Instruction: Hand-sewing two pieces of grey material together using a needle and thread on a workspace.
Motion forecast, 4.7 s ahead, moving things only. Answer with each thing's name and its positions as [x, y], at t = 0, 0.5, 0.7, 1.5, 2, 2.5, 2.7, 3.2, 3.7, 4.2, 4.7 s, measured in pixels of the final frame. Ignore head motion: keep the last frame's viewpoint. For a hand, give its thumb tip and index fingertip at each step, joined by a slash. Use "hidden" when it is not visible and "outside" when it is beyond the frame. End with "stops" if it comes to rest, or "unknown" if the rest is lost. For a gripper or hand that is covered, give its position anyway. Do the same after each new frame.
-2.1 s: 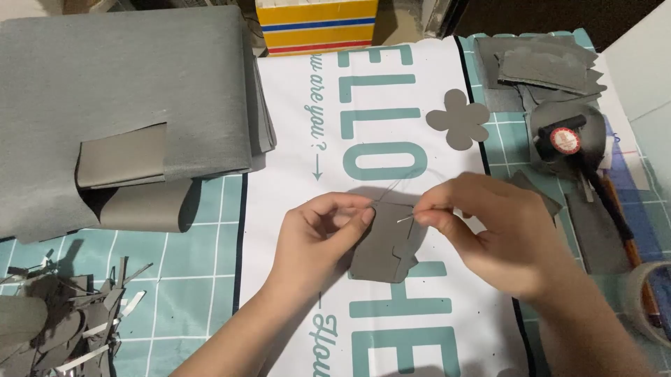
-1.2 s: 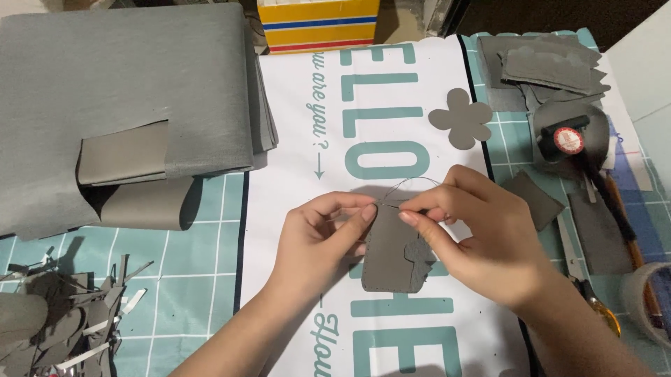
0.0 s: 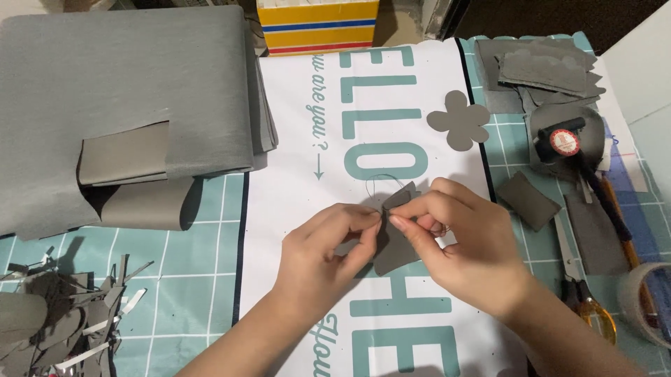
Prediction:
layered grey fabric pouch with scalloped edge: [394, 239] [384, 249] [377, 221] [339, 267] [340, 268] [362, 258] [366, 265] [375, 270] [391, 265] [382, 271] [381, 276]
sewing needle with dark thread: [386, 214] [384, 213] [408, 203] [372, 232] [374, 229] [381, 211] [382, 214] [383, 218] [394, 215] [395, 217] [393, 222]
left hand: [372, 224]/[370, 230] [372, 222]/[372, 220] [351, 203]/[351, 196] [359, 212]/[367, 213] [363, 213]/[365, 217] [365, 207]/[373, 220] [365, 211]/[370, 216] [369, 217]/[368, 222] [382, 233]/[375, 208] [378, 229]/[379, 207] [384, 232]/[385, 216]
right hand: [400, 220]/[400, 219] [397, 222]/[396, 219] [421, 206]/[420, 215] [388, 246]/[389, 244] [389, 242]/[382, 240] [402, 227]/[399, 210] [403, 226]/[396, 217] [398, 231]/[392, 224] [398, 234]/[403, 223] [413, 216]/[406, 224] [406, 219]/[404, 229]

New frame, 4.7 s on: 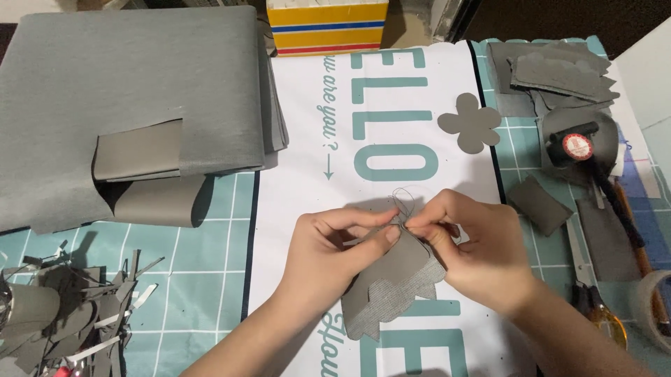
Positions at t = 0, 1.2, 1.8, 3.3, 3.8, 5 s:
layered grey fabric pouch with scalloped edge: [392, 278] [391, 278] [388, 276] [401, 282] [390, 254] [389, 239]
sewing needle with dark thread: [405, 224] [401, 225] [402, 219] [453, 190] [510, 194] [466, 229]
left hand: [396, 233]/[397, 217] [390, 230]/[391, 221] [389, 225]/[389, 214] [397, 229]/[395, 227] [382, 214]/[378, 210] [373, 206]/[381, 193]
right hand: [418, 221]/[415, 231] [424, 216]/[409, 229] [417, 213]/[410, 221] [459, 217]/[471, 224] [550, 157]/[568, 153] [487, 210]/[494, 211]

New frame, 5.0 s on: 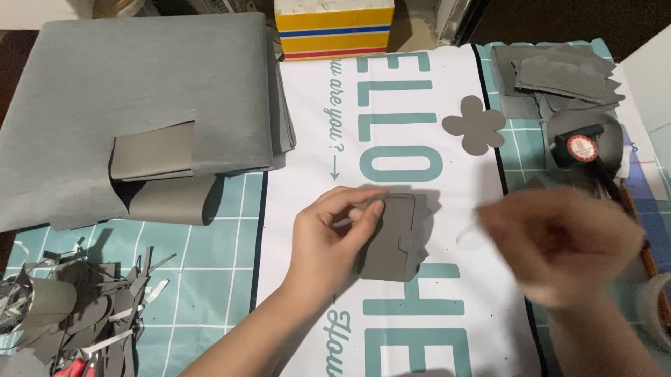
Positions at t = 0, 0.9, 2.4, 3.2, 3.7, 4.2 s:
layered grey fabric pouch with scalloped edge: [393, 238] [396, 250] [401, 265] [401, 238] [408, 244] [407, 244]
sewing needle with dark thread: [468, 228] [405, 222] [386, 238] [401, 213] [403, 211] [404, 208]
left hand: [377, 206]/[385, 194] [398, 229]/[397, 220] [390, 213]/[387, 217] [381, 212]/[383, 203] [385, 215]/[388, 206] [381, 212]/[392, 204]
right hand: [488, 210]/[495, 211] [414, 228]/[415, 229] [397, 245]/[393, 238] [407, 225]/[409, 223] [414, 225]/[424, 238] [417, 221]/[425, 235]

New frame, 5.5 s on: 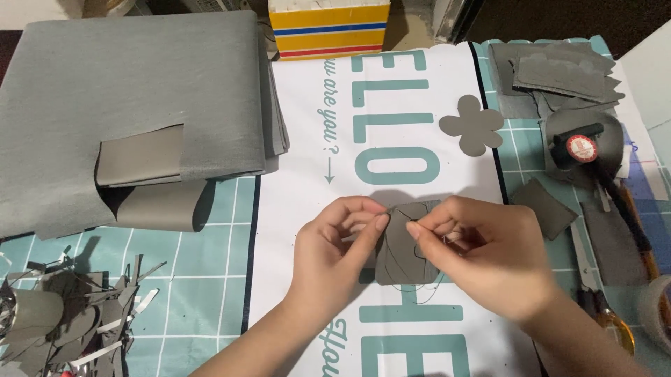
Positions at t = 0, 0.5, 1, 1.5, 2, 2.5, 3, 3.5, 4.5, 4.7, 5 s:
layered grey fabric pouch with scalloped edge: [405, 246] [403, 250] [406, 253] [408, 255] [406, 254] [407, 254] [400, 259] [399, 249] [408, 256] [414, 256] [420, 274]
sewing needle with dark thread: [404, 215] [401, 214] [401, 216] [402, 216] [402, 218] [404, 216] [402, 223] [402, 217] [412, 231] [422, 216] [504, 154]
left hand: [381, 221]/[384, 213] [380, 220]/[381, 208] [381, 219]/[388, 210] [383, 222]/[390, 211] [383, 225]/[386, 216] [380, 221]/[384, 212] [385, 235]/[396, 229] [377, 228]/[388, 222] [393, 241]/[403, 242] [398, 250]/[412, 252] [398, 242]/[401, 225]
right hand: [416, 229]/[424, 246] [412, 228]/[418, 237] [414, 229]/[414, 239] [415, 230]/[418, 244] [413, 231]/[415, 241] [415, 228]/[416, 237] [414, 232]/[415, 244] [419, 230]/[419, 240] [417, 232]/[424, 244] [427, 216]/[434, 234] [518, 154]/[511, 158]

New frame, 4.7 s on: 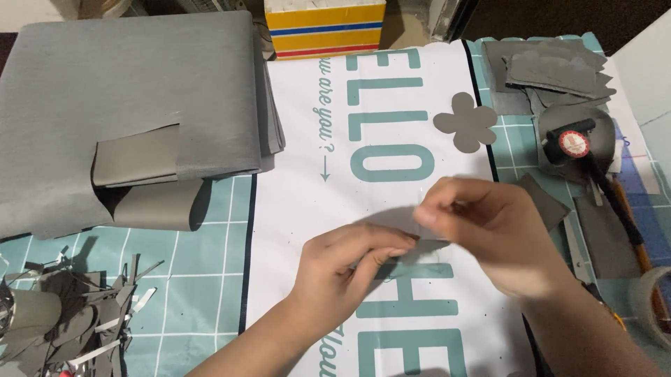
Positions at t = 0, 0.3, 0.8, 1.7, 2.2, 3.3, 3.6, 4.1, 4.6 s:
layered grey fabric pouch with scalloped edge: [409, 252] [415, 270] [412, 262] [407, 267] [408, 266] [418, 263] [412, 262] [402, 246] [406, 253]
sewing needle with dark thread: [416, 213] [496, 150] [501, 156] [465, 165] [490, 153] [430, 211] [426, 210] [420, 209] [406, 213]
left hand: [393, 246]/[406, 248] [393, 239]/[396, 222] [385, 232]/[389, 220] [387, 232]/[392, 221] [384, 230]/[389, 221] [389, 232]/[390, 225] [384, 227]/[384, 223] stops
right hand: [421, 212]/[429, 230] [510, 151]/[503, 154] [511, 151]/[517, 144] [471, 169]/[473, 167] [499, 152]/[506, 161] [430, 222]/[432, 230] [437, 206]/[422, 176] [438, 213]/[433, 212] [418, 218]/[419, 224]

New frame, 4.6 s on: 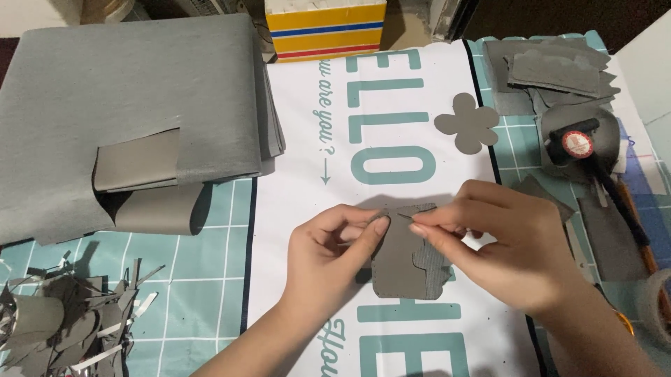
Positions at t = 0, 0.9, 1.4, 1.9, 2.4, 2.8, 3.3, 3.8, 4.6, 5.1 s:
layered grey fabric pouch with scalloped edge: [407, 257] [402, 255] [400, 251] [392, 230] [395, 248] [391, 243] [386, 233] [331, 266] [332, 276] [346, 275]
sewing needle with dark thread: [406, 216] [401, 220] [402, 225] [395, 215] [400, 220] [399, 222] [449, 173] [395, 229] [379, 235] [386, 226]
left hand: [380, 227]/[381, 222] [387, 232]/[380, 232] [387, 243]/[395, 238] [374, 225]/[377, 220] [380, 240]/[392, 230] [380, 232]/[380, 228] [357, 205]/[358, 200] [359, 220]/[368, 224] [367, 221]/[375, 234] [372, 217]/[384, 235]
right hand: [419, 221]/[420, 227] [415, 226]/[414, 232] [413, 227]/[412, 232] [410, 231]/[405, 221] [411, 226]/[408, 225] [410, 229]/[417, 236] [468, 185]/[464, 182] [407, 231]/[408, 222] [396, 236]/[398, 237] [400, 229]/[400, 227]

